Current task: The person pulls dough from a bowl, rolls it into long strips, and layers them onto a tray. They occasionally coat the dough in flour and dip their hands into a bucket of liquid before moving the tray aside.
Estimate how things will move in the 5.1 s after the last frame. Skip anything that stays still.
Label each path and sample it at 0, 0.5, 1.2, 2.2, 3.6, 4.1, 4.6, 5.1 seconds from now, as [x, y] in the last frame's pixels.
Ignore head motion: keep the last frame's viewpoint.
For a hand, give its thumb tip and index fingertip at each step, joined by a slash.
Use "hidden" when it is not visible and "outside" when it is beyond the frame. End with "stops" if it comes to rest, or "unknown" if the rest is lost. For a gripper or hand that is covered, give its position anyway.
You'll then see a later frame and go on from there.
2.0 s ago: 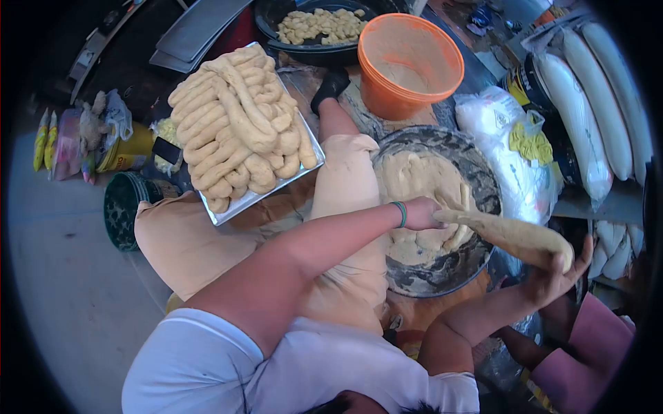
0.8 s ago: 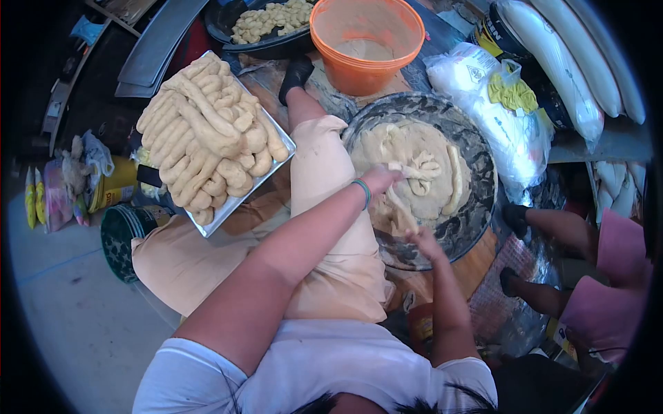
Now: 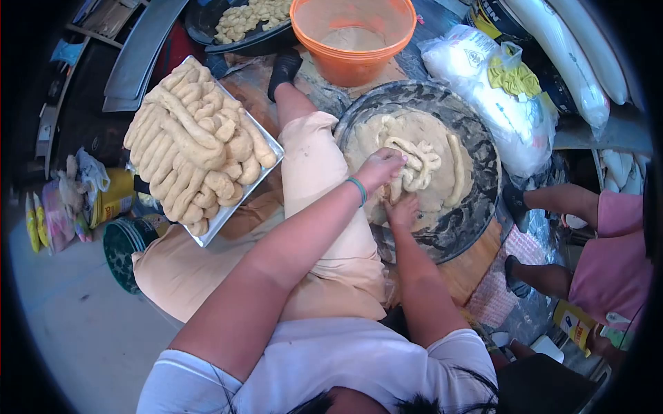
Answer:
long dough strip: [410, 170] [411, 169] [438, 178] [394, 172] [414, 174] [385, 103] [352, 169] [300, 171]
left hand: [405, 158]/[402, 159] [410, 156]/[407, 164] [411, 202]/[411, 195] [386, 143]/[387, 154] [420, 198]/[432, 161] outside [342, 219]/[362, 107] [199, 198]/[279, 145]
right hand: [389, 203]/[414, 194] [368, 233]/[368, 225] [451, 180]/[444, 163] [397, 174]/[395, 159] [424, 176]/[423, 169] [371, 174]/[377, 171] [365, 210]/[364, 181] [390, 169]/[396, 163]

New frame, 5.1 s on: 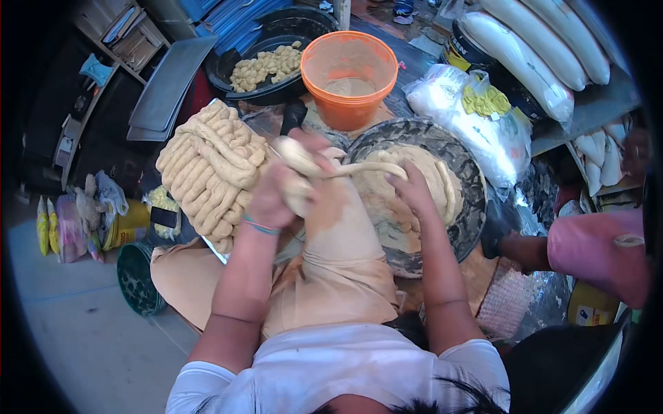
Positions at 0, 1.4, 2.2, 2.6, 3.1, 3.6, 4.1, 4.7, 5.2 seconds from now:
long dough strip: [326, 172] [270, 155] [128, 142] [188, 206] [147, 222] [182, 178] [174, 187] [171, 180] [169, 188]
left hand: [278, 160]/[320, 144] [176, 171]/[234, 110] [110, 147]/[115, 139] [224, 225]/[221, 216] [94, 218]/[115, 202] [150, 141]/[147, 145] [184, 227]/[187, 245] [196, 237]/[186, 216] [207, 247]/[207, 238]
right hand: [389, 177]/[393, 174] [324, 189]/[334, 156] [174, 132]/[174, 122] [170, 164]/[166, 149] [217, 227]/[214, 208] [224, 218]/[225, 203] [180, 154]/[177, 143] [156, 137]/[155, 134] [174, 207]/[165, 189]

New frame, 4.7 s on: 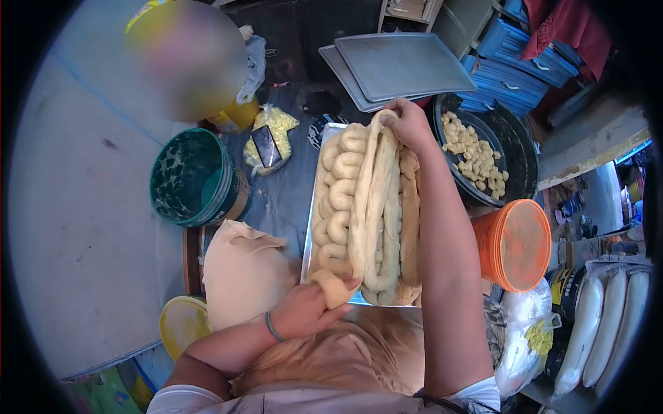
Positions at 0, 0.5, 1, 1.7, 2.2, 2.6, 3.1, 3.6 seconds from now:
long dough strip: [367, 202] [365, 217] [420, 242] [393, 216] [377, 203] [362, 203] [380, 229] [388, 228]
metal tray piled with dough strips: [369, 213] [369, 213] [369, 213] [369, 213] [379, 217] [373, 215] [384, 223] [390, 232]
left hand: [349, 309]/[358, 277] [354, 334]/[352, 314] [450, 193]/[458, 191] [383, 292]/[384, 251] [340, 105]/[336, 110] [328, 121]/[325, 124] [314, 161]/[322, 176] [331, 146]/[340, 165]
right hand: [383, 120]/[382, 113] [343, 235]/[348, 197] [388, 259]/[395, 198] [437, 220]/[449, 202] [427, 301]/[413, 287] [440, 287]/[430, 276] [478, 265]/[455, 247] [489, 270]/[474, 248]

